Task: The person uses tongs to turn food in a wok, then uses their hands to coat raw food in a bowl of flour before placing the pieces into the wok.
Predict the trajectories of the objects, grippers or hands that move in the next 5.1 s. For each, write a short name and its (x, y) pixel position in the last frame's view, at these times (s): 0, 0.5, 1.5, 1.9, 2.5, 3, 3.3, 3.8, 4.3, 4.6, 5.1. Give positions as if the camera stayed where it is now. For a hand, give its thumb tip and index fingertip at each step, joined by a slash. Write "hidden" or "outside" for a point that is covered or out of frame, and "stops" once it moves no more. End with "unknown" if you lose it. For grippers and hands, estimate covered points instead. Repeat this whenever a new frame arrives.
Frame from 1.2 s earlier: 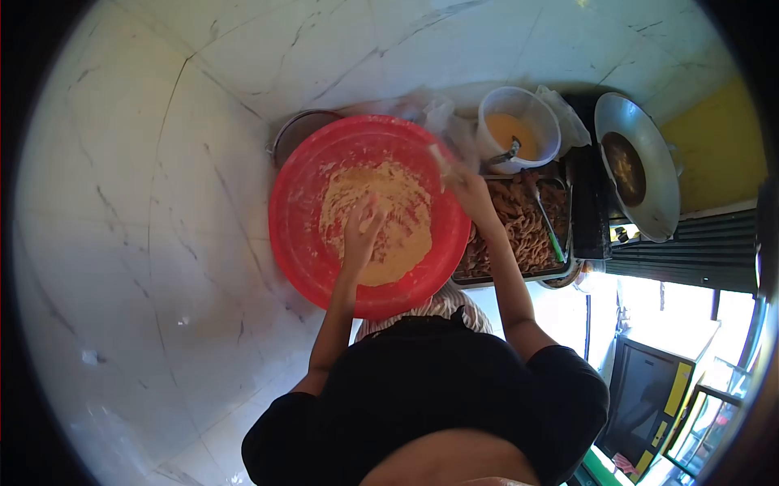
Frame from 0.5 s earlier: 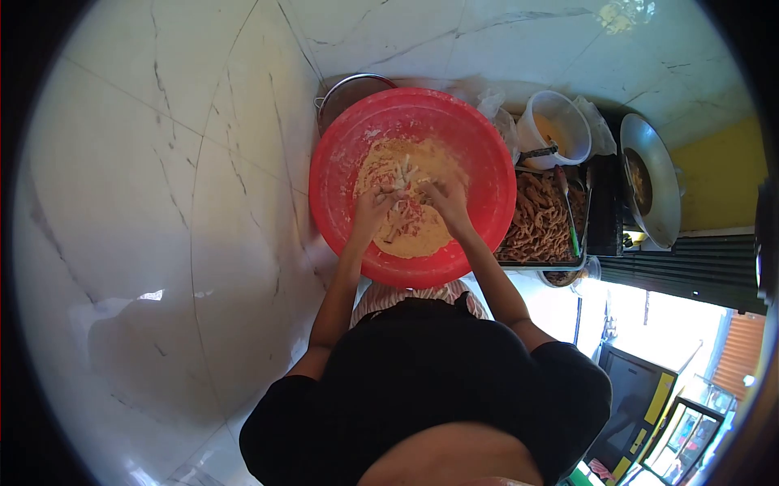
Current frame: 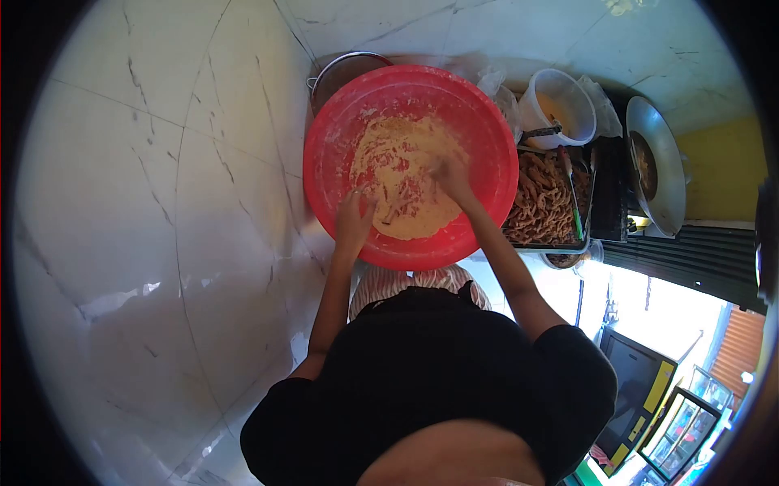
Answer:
flour-coated food strip: (369, 194) (348, 196) (347, 198) (350, 198) (353, 197) (350, 198) (347, 198) (345, 198) (350, 198) (350, 199) (385, 181)
flour-coated food strip: (433, 168) (398, 156) (386, 195) (371, 202) (423, 203) (414, 229) (388, 204) (370, 157) (417, 230) (400, 216) (450, 165)
left hand: (372, 197)/(366, 186) (354, 202)/(350, 192) (353, 203)/(349, 197) (353, 204)/(349, 196) (355, 204)/(353, 196) (355, 202)/(351, 196) (351, 203)/(349, 197) (351, 202)/(350, 196) (354, 203)/(352, 198) (355, 202)/(352, 197) (391, 205)/(390, 182)
right hand: (430, 170)/(430, 161) (400, 159)/(395, 155) (384, 205)/(382, 202) (376, 213)/(370, 200) (436, 211)/(419, 198) (417, 248)/(412, 222) (388, 213)/(385, 204) (367, 170)/(369, 155) (418, 243)/(413, 225) (410, 236)/(408, 228) (447, 164)/(449, 162)

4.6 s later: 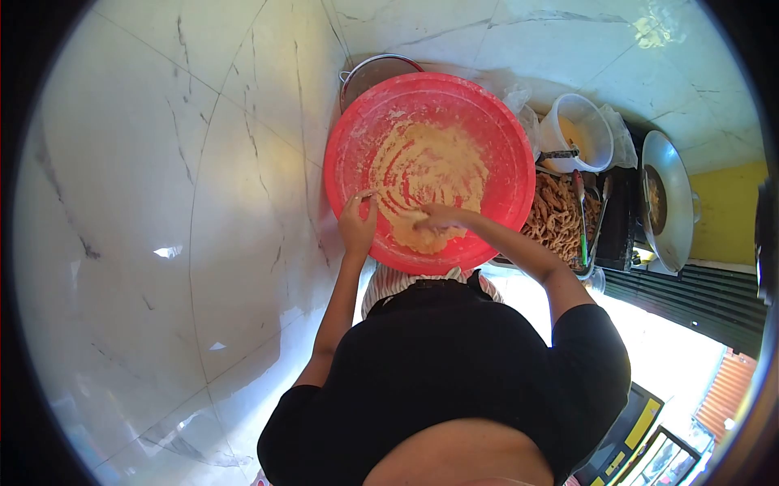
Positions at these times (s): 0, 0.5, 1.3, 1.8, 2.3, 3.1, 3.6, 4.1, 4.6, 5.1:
flour-coated food strip: (369, 193) (404, 182) (477, 201) (478, 181) (437, 236) (441, 225) (480, 183) (470, 214) (421, 192) (378, 199)
flour-coated food strip: (414, 217) (468, 175) (505, 182) (503, 188) (503, 188) (495, 189) (498, 189) (498, 191) (467, 185) (418, 200)
left hand: (373, 197)/(371, 192) (407, 207)/(408, 184) (481, 207)/(477, 207) (484, 195)/(475, 175) (436, 236)/(428, 235) (447, 239)/(432, 212) (478, 184)/(475, 193) (466, 232)/(463, 206) (423, 197)/(424, 199) (383, 204)/(380, 194)
right hand: (421, 238)/(420, 231) (466, 173)/(468, 172) (509, 193)/(507, 184) (508, 193)/(508, 185) (503, 195)/(504, 188) (499, 194)/(501, 190) (501, 194)/(501, 192) (503, 193)/(501, 197) (475, 195)/(476, 191) (430, 207)/(418, 203)

